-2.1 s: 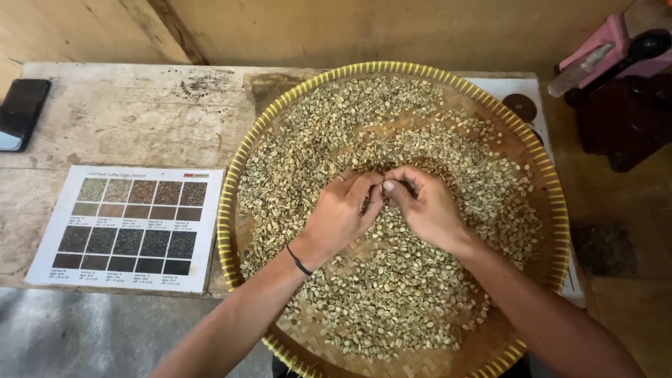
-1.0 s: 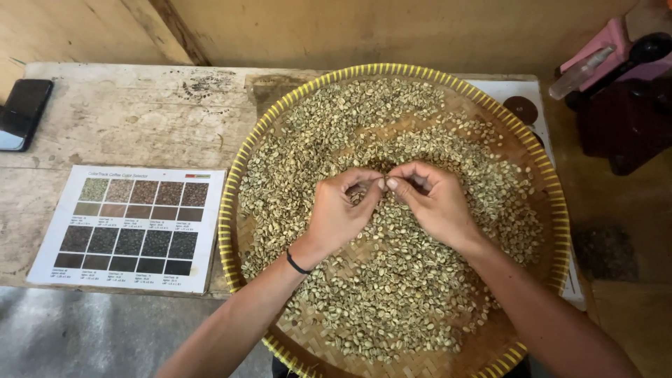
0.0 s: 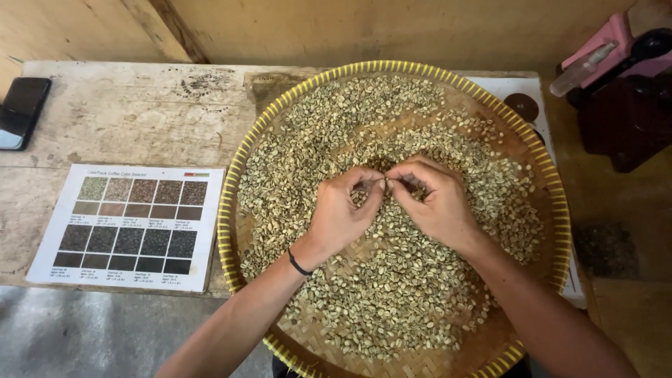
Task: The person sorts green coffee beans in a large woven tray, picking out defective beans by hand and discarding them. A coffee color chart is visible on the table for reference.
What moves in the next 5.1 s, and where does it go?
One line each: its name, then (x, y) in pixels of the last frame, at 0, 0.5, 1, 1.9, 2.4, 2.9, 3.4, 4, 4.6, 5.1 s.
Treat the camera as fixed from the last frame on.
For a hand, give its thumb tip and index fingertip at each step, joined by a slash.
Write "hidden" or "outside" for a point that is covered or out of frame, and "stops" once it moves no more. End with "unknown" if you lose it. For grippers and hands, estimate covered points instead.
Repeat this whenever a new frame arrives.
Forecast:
defective coffee bean: (385, 180) (389, 186) (385, 184) (385, 182) (388, 179) (411, 175) hidden hidden hidden hidden
left hand: (382, 186)/(388, 182) (385, 193)/(391, 189) (387, 185)/(391, 182) (385, 181)/(391, 183) (377, 176)/(383, 179) (407, 166)/(407, 170) (669, 248)/(669, 237) outside (490, 291)/(507, 281) unknown
right hand: (394, 183)/(390, 179) (398, 187)/(397, 187) (396, 186)/(393, 185) (399, 191)/(392, 186) (400, 182)/(395, 180) (423, 180)/(426, 174) (423, 169)/(435, 170) (421, 174)/(426, 171) (430, 173)/(421, 169) (427, 162)/(423, 156)

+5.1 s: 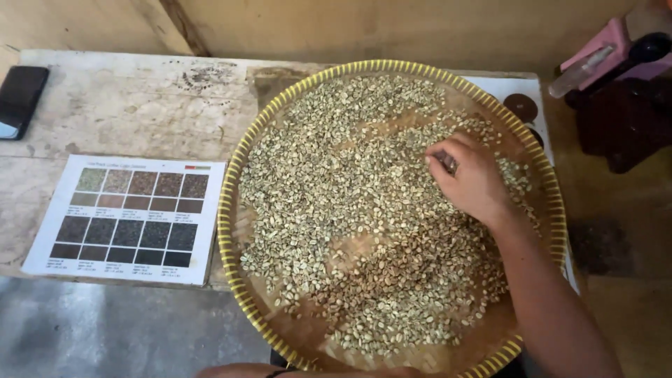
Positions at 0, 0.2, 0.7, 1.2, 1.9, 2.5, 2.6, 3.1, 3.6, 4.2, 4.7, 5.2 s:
right hand: (430, 162)/(427, 156) (424, 153)/(424, 145) (389, 121)/(386, 116) (390, 123)/(387, 116) (392, 118)/(398, 117) (408, 141)/(411, 141) (409, 141)/(411, 138) (393, 158)/(395, 142) (380, 163)/(380, 151) (385, 181)/(385, 172) (377, 181)/(391, 172) (404, 98)/(402, 85)

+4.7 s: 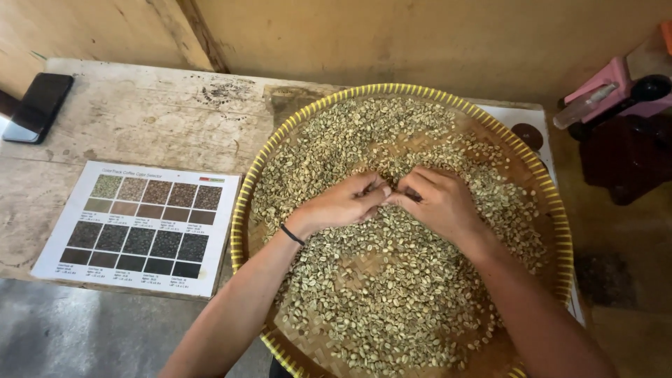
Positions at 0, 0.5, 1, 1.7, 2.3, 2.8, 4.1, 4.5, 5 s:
left hand: (385, 193)/(385, 204) (320, 132)/(321, 147) (295, 120)/(300, 131) (319, 130)/(325, 131) (342, 157)/(350, 154) (322, 145)/(326, 146) (353, 163)/(362, 175) (363, 168)/(371, 181) (362, 165)/(370, 180)
right hand: (390, 199)/(404, 191) (420, 120)/(418, 108) (332, 208)/(321, 180) (405, 225)/(390, 221) (419, 204)/(416, 203) (346, 275)/(328, 233) (397, 195)/(397, 191) (394, 197)/(399, 193) (370, 208)/(370, 202)

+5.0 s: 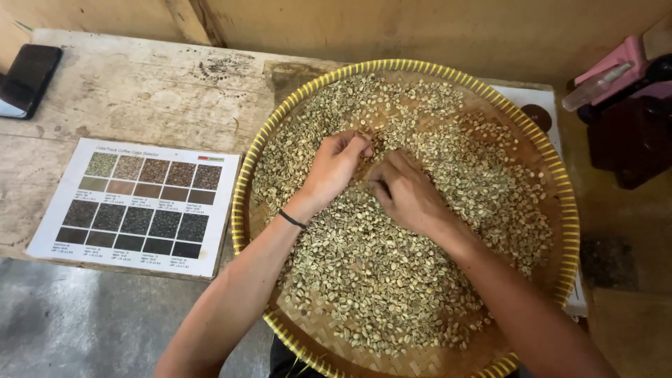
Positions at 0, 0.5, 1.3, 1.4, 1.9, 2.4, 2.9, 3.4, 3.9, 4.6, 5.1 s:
small handful of defective coffee beans: hidden hidden (363, 174) (363, 174) (361, 170) (358, 167) (356, 163) (345, 153) (345, 153) (342, 153) (360, 161)
left hand: (368, 143)/(376, 159) (365, 142)/(374, 158) (362, 136)/(389, 154) (363, 143)/(382, 160) (349, 129)/(346, 148) (351, 131)/(352, 149) (344, 125)/(372, 140) (328, 119)/(365, 127) (334, 121)/(362, 126) (335, 120)/(361, 124) (349, 123)/(382, 133)
right hand: (374, 188)/(374, 183) (373, 185)/(375, 178) (389, 165)/(385, 164) (387, 165)/(382, 161) (388, 142)/(381, 135) (388, 145)/(386, 142) (394, 143)/(392, 138) (394, 146)/(387, 139) (383, 149)/(383, 143) (391, 150)/(390, 145) (390, 156)/(392, 148)

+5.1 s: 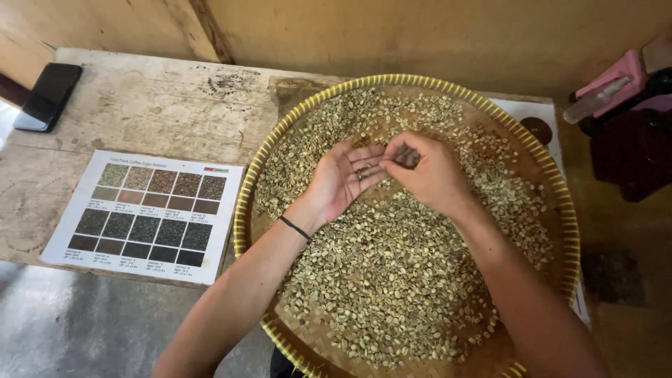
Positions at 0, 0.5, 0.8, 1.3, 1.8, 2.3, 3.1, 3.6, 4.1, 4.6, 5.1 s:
left hand: (348, 137)/(381, 146) (336, 137)/(344, 152) (332, 135)/(333, 153) (336, 136)/(346, 151) (340, 133)/(379, 145) (344, 134)/(386, 149) (284, 107)/(284, 132) (270, 113)/(278, 130) (282, 118)/(285, 132) (331, 133)/(334, 154) (346, 138)/(347, 163)
right hand: (388, 169)/(390, 161) (408, 154)/(401, 147) (400, 158)/(393, 153) (394, 156)/(393, 152) (400, 152)/(404, 143) (391, 158)/(395, 145) (341, 259)/(314, 259) (362, 178)/(354, 146) (430, 145)/(424, 135) (381, 178)/(376, 171) (376, 178)/(375, 173)

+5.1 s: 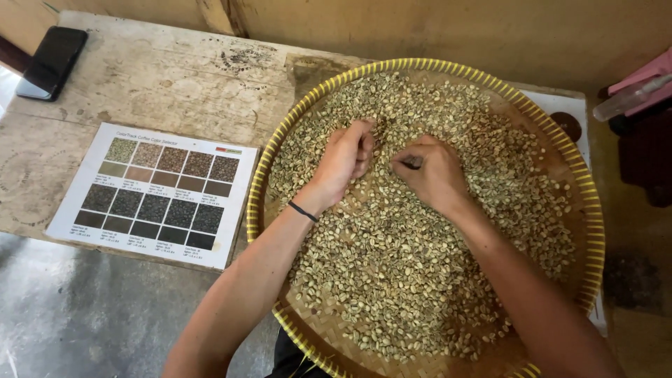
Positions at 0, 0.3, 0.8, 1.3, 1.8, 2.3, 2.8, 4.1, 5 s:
small handful of defective coffee beans: hidden hidden hidden (368, 157) (379, 168) (377, 166) (375, 165) hidden hidden
single green coffee bean: hidden hidden hidden (404, 144) (387, 156) (392, 152) (389, 157) (412, 146) (411, 154)
left hand: (370, 123)/(369, 149) (371, 124)/(373, 148) (370, 126)/(373, 145) (366, 118)/(389, 135) (365, 127)/(403, 147) (364, 126)/(401, 146) (362, 127)/(400, 143) (380, 139)/(385, 148) (410, 154)/(410, 155)
right hand: (395, 167)/(395, 161) (395, 173)/(396, 168) (396, 172)/(397, 168) (406, 152)/(404, 153) (393, 160)/(392, 158) (400, 156)/(402, 147) (397, 160)/(404, 151) (415, 149)/(410, 148) (410, 162)/(415, 148)

